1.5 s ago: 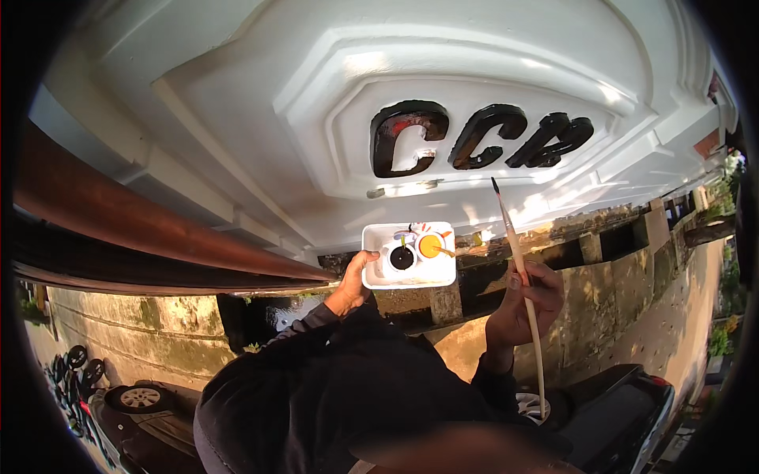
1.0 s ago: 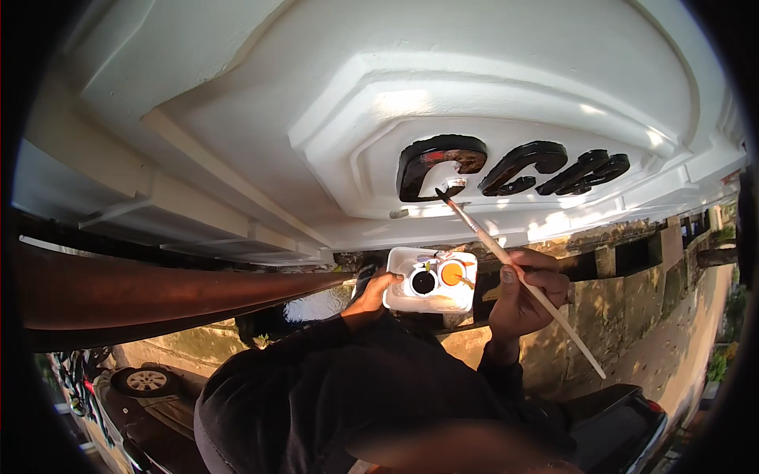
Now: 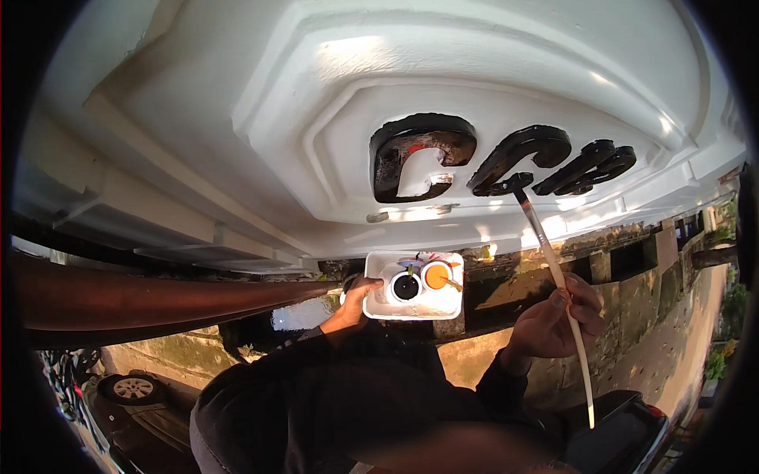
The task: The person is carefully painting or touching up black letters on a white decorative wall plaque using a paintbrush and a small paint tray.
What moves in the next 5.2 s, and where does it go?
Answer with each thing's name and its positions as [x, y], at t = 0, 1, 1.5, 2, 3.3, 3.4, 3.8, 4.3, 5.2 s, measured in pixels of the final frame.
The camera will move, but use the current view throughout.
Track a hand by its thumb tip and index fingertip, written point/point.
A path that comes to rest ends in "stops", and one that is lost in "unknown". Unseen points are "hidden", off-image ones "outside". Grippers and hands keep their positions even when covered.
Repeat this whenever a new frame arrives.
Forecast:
long wooden paintbrush: [562, 288] [496, 300] [470, 310] [465, 297] [449, 269] [451, 268] [485, 286] [438, 278] [424, 269]
white tray with paint cups: [413, 286] [421, 280] [416, 286] [416, 287] [411, 261] [408, 261] [400, 263] stops
left hand: [378, 281]/[387, 272] [398, 279]/[406, 274] [395, 285]/[402, 279] [394, 284]/[401, 281] [389, 263]/[396, 254] [386, 264]/[393, 255] [378, 268]/[385, 258] stops
right hand: [562, 292]/[577, 306] [497, 307]/[504, 312] [458, 305]/[467, 306] [438, 296]/[443, 295] [459, 269]/[451, 269] [461, 271]/[453, 269] [480, 287]/[495, 297] [422, 250]/[428, 272] [403, 237]/[410, 264]

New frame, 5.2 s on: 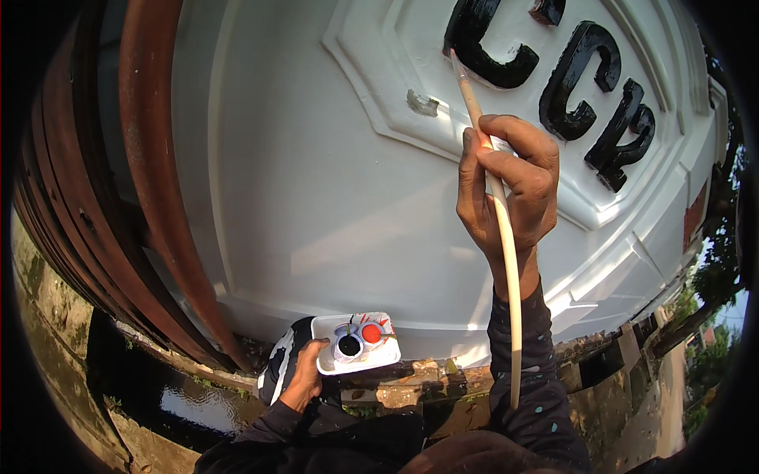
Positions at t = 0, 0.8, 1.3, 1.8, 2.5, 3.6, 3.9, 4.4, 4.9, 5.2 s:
long wooden paintbrush: [499, 201] [492, 204] [492, 213] [491, 215] [499, 228] [486, 227] [492, 229] [480, 226] [465, 218] [486, 227]
right hand: [459, 138]/[492, 149] [451, 131]/[479, 137] [459, 146]/[484, 155] [456, 153]/[484, 164] [467, 167]/[491, 180] [456, 168]/[478, 186] [468, 168]/[485, 182] [463, 170]/[476, 187] [449, 165]/[457, 184] [471, 173]/[480, 192]

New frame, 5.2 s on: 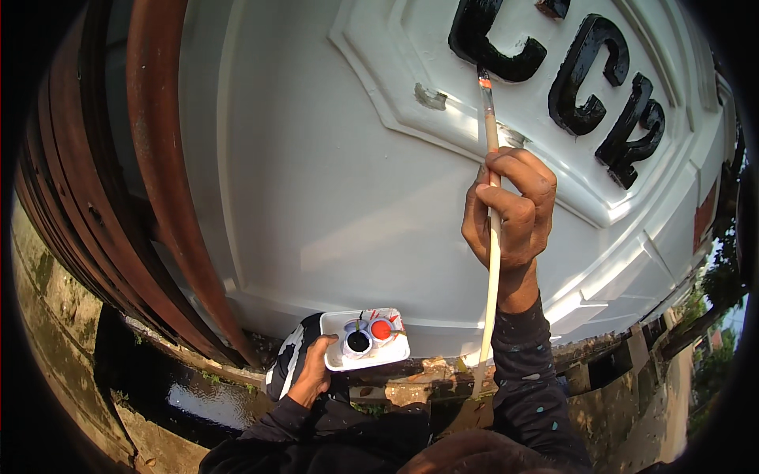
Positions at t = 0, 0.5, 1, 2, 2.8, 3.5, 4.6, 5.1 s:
long wooden paintbrush: [495, 220] [495, 222] [501, 225] [506, 221] [537, 219] [543, 221] [554, 215] [543, 207]
right hand: [479, 166]/[488, 185] [480, 172]/[488, 192] [487, 177]/[496, 194] [481, 177]/[496, 192] [515, 167]/[532, 178] [517, 169]/[539, 182] [533, 174]/[560, 189] [517, 155]/[541, 168]

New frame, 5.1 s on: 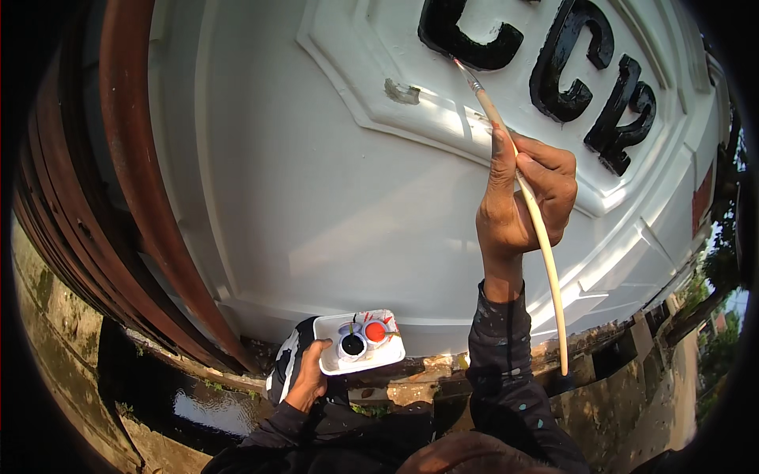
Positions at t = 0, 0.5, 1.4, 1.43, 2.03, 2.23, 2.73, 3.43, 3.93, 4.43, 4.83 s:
long wooden paintbrush: [529, 199] [516, 193] [543, 266] [528, 282] [431, 336] [442, 328] [427, 348] [439, 316] [608, 188] [608, 184] [616, 175]
right hand: [498, 146]/[524, 158] [479, 137]/[509, 146] [515, 241]/[545, 243] [496, 263]/[527, 262] [388, 346]/[397, 339] [402, 335]/[415, 329] [425, 336]/[430, 347] [457, 319]/[449, 316] [600, 165]/[611, 175] [591, 141]/[607, 154] [594, 131]/[607, 144]

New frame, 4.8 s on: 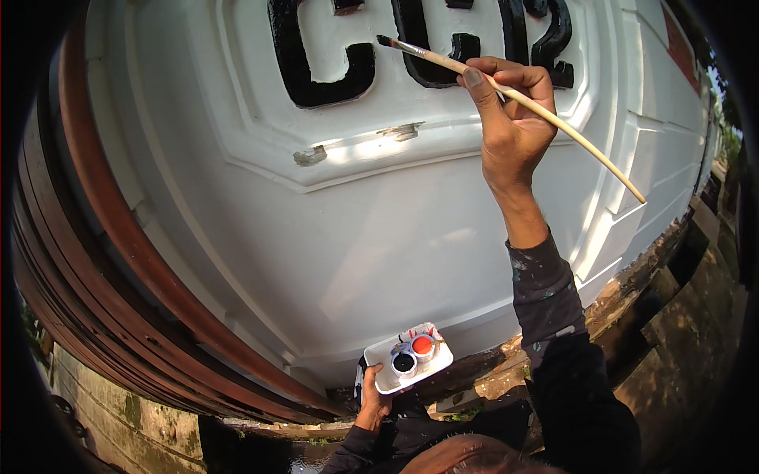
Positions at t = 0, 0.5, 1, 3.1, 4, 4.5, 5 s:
long wooden paintbrush: [524, 101] [517, 103] [515, 100] [542, 60] [533, 51] [523, 51] [519, 13]
right hand: [472, 78]/[496, 78] [468, 80]/[491, 80] [477, 78]/[496, 83] [475, 39]/[507, 60] [467, 35]/[497, 47] [449, 40]/[479, 48] outside/[476, 14]

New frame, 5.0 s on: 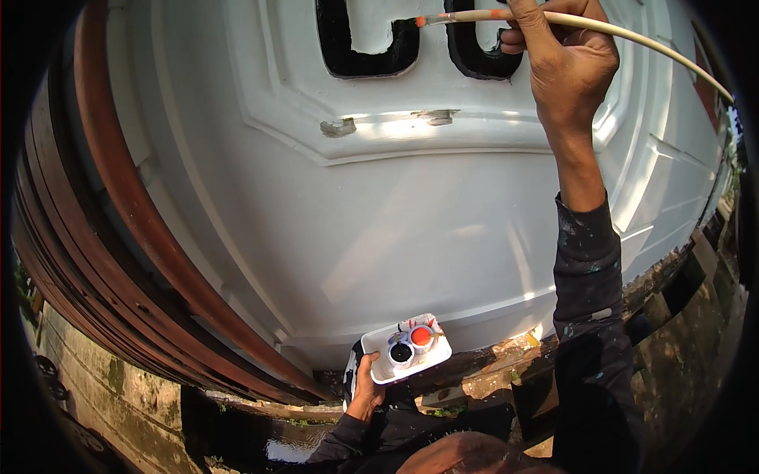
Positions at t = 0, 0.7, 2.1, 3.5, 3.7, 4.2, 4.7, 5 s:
long wooden paintbrush: [584, 23] [573, 9] [553, 139] [533, 162] [559, 132] [557, 136] [548, 143] [558, 127]
right hand: outside/[542, 14] outside/[536, 11] [490, 112]/[518, 112] [480, 132]/[506, 132] [503, 105]/[528, 104] [503, 104]/[527, 106] [489, 104]/[512, 103] [498, 93]/[521, 95]

